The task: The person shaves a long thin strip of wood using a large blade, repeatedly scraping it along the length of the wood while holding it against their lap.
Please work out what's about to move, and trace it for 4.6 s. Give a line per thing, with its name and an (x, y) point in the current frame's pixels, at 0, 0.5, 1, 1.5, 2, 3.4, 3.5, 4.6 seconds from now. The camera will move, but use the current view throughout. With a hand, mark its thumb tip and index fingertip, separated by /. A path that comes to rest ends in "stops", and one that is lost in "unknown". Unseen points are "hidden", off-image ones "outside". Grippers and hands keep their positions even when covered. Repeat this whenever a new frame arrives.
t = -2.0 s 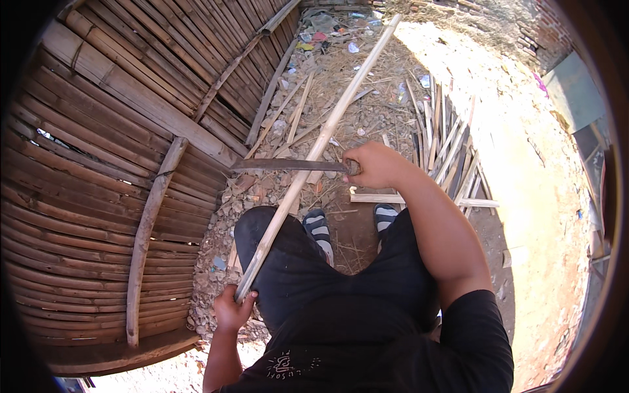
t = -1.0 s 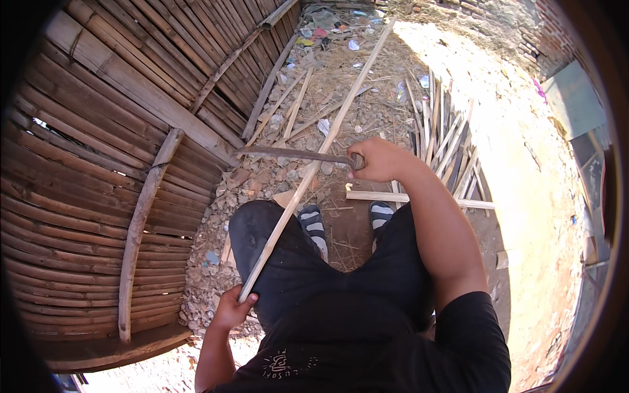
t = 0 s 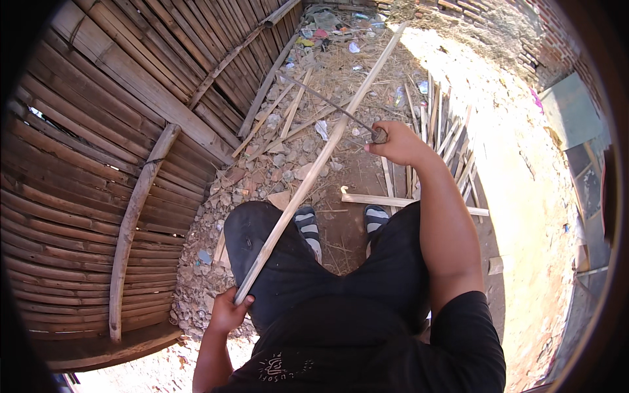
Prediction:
large dark machete blade: (332, 103) (303, 149) (283, 220) (282, 220) (286, 192) (290, 164) (309, 134) (308, 138)
right hand: (362, 157)/(369, 143) (354, 178)/(356, 159) (343, 210)/(339, 192) (340, 213)/(337, 195) (342, 201)/(343, 181) (343, 187)/(342, 168) (345, 181)/(346, 163) (348, 176)/(350, 160)

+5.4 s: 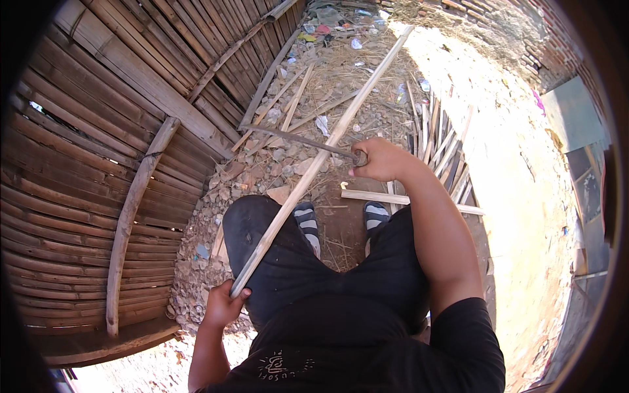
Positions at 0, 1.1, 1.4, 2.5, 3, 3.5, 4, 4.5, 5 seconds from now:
large dark machete blade: (303, 140) (337, 105) (277, 218) (297, 152) (339, 102) (320, 120) (280, 214) (281, 198) (303, 143)
right hand: (353, 175)/(356, 158) (360, 150)/(366, 136) (337, 210)/(334, 190) (350, 182)/(350, 163) (363, 154)/(369, 137) (356, 166)/(360, 147) (339, 211)/(337, 192) (339, 205)/(338, 185) (352, 178)/(355, 158)

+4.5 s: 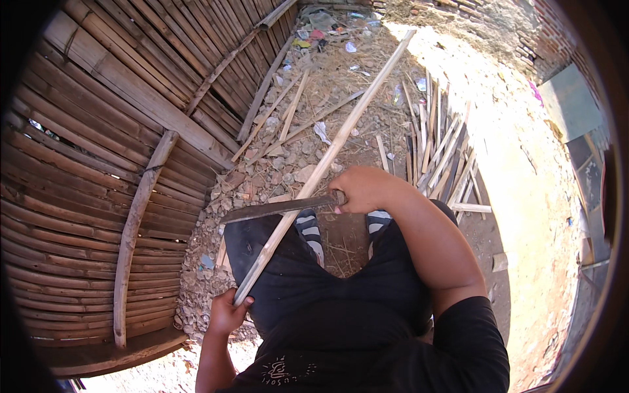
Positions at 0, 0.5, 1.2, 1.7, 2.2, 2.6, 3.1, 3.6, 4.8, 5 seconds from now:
large dark machete blade: (281, 207) (300, 151) (281, 192) (306, 137) (312, 136) (275, 219) (289, 169) (330, 117) (342, 114) (283, 190)
right hand: (340, 212)/(338, 191) (350, 184)/(353, 163) (340, 204)/(340, 185) (352, 178)/(355, 157) (353, 177)/(354, 156) (335, 220)/(329, 197) (342, 194)/(341, 172) (355, 165)/(361, 149) (362, 156)/(368, 141) (341, 203)/(340, 182)

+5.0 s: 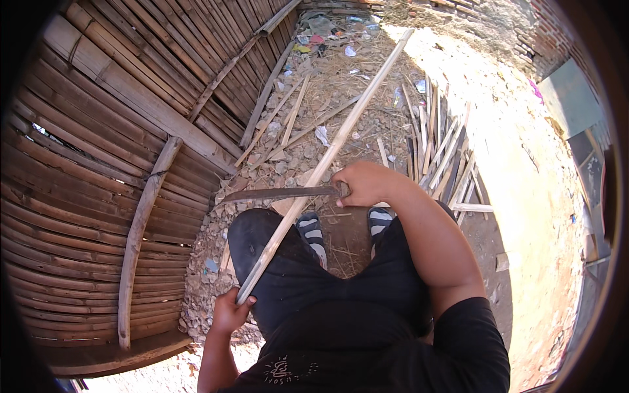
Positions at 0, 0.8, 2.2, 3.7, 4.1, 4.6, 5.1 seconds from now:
large dark machete blade: (285, 193) (287, 205) (322, 130) (319, 123) (294, 171) (282, 216) (300, 150)
right hand: (341, 205)/(341, 184) (345, 207)/(342, 186) (361, 175)/(363, 155) (357, 166)/(363, 148) (348, 192)/(348, 175) (337, 214)/(337, 194) (349, 185)/(351, 165)

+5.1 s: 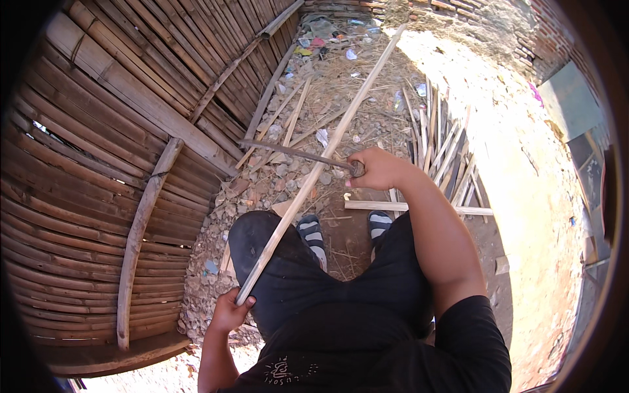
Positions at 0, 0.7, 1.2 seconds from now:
large dark machete blade: (301, 153) (296, 164) (323, 122)
right hand: (348, 188)/(351, 168) (346, 191)/(350, 175) (359, 168)/(366, 152)

